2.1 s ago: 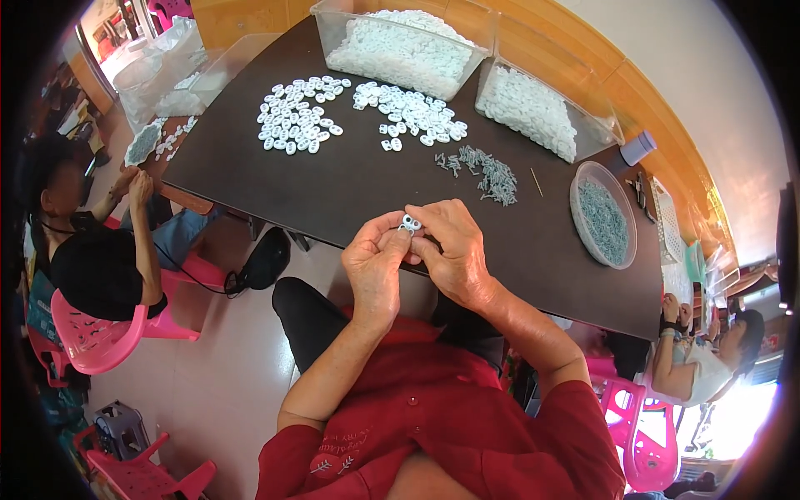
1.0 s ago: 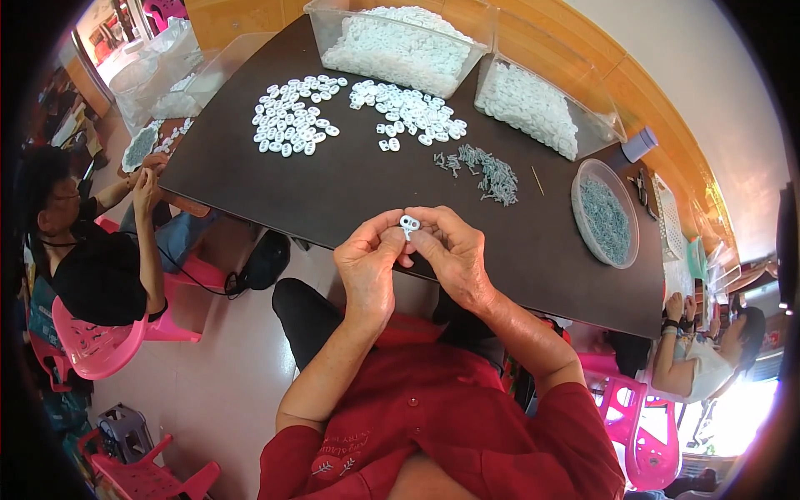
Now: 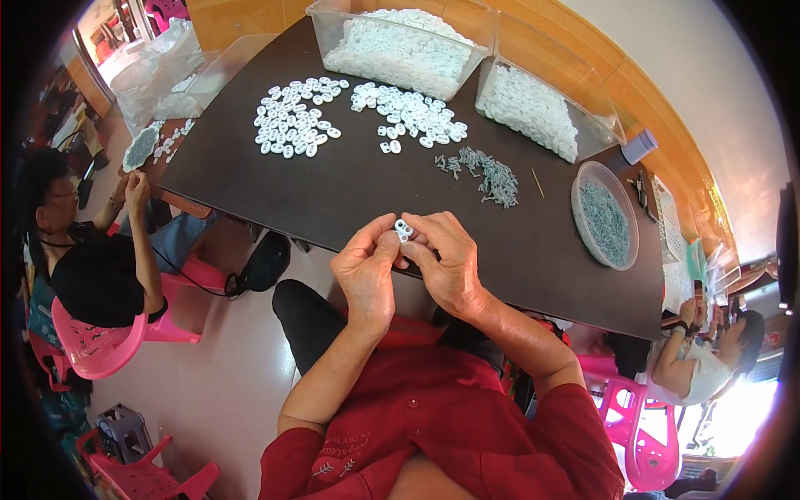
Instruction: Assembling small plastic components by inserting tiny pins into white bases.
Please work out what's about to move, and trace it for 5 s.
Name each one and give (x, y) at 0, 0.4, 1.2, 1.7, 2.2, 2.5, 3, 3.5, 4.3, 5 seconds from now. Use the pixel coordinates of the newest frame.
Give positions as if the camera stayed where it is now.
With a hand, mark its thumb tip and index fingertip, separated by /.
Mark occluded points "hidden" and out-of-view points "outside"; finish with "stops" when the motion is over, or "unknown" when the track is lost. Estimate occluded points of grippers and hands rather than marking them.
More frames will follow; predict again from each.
white oval plastic cap with two holes: (404, 227) (403, 230) (406, 231) (404, 233) (406, 233) (405, 232) (403, 234) (401, 238) (397, 248) (401, 250)
white plastic base with grey pin: (402, 236) (405, 241) (405, 241) (404, 241) (404, 243) (403, 242) (403, 244) (401, 247) (397, 257) (401, 257)
left hand: (392, 231)/(395, 217) (394, 234)/(395, 219) (395, 233)/(399, 218) (397, 237)/(400, 222) (397, 239)/(401, 225) (397, 241)/(398, 219) (396, 243)/(398, 220) (394, 247)/(396, 226) (390, 259)/(390, 233) (393, 257)/(393, 236)
right hand: (411, 244)/(408, 216) (417, 233)/(409, 222) (407, 248)/(408, 225) (407, 248)/(405, 222) (408, 250)/(407, 221) (408, 251)/(407, 223) (407, 252)/(407, 223) (407, 253)/(406, 228) (404, 263)/(404, 235) (416, 250)/(409, 237)

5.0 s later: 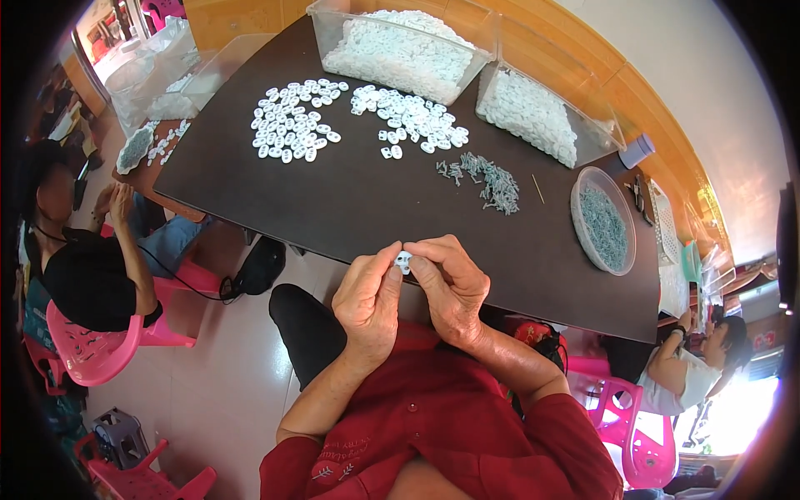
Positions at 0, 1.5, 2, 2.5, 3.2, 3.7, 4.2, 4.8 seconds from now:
white oval plastic cap with two holes: (404, 259) (407, 240) (410, 242) (411, 229) stops
white plastic base with grey pin: (404, 266) (400, 265) (400, 256) (404, 239) (409, 248) stops
left hand: (396, 266)/(396, 245) (394, 265)/(390, 242) (394, 255)/(389, 231) (399, 239)/(391, 213) (407, 246)/(401, 219) (405, 246)/(402, 221) (404, 247)/(403, 220) (400, 241)/(391, 217)
right hand: (419, 259)/(412, 246) (422, 244)/(416, 230) (422, 242)/(413, 232) (421, 228)/(419, 218) (419, 237)/(419, 238) (421, 239)/(416, 235) (419, 241)/(415, 236) (441, 220)/(434, 210)

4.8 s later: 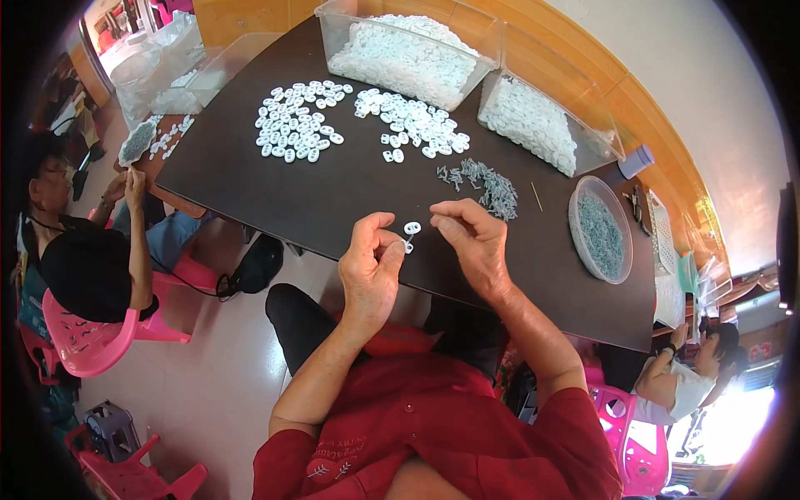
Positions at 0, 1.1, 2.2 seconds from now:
left hand: (399, 243)/(391, 220) (396, 239)/(395, 218) (406, 259)/(400, 229)
right hand: (440, 224)/(434, 215) (433, 220)/(429, 205) (425, 231)/(422, 224)

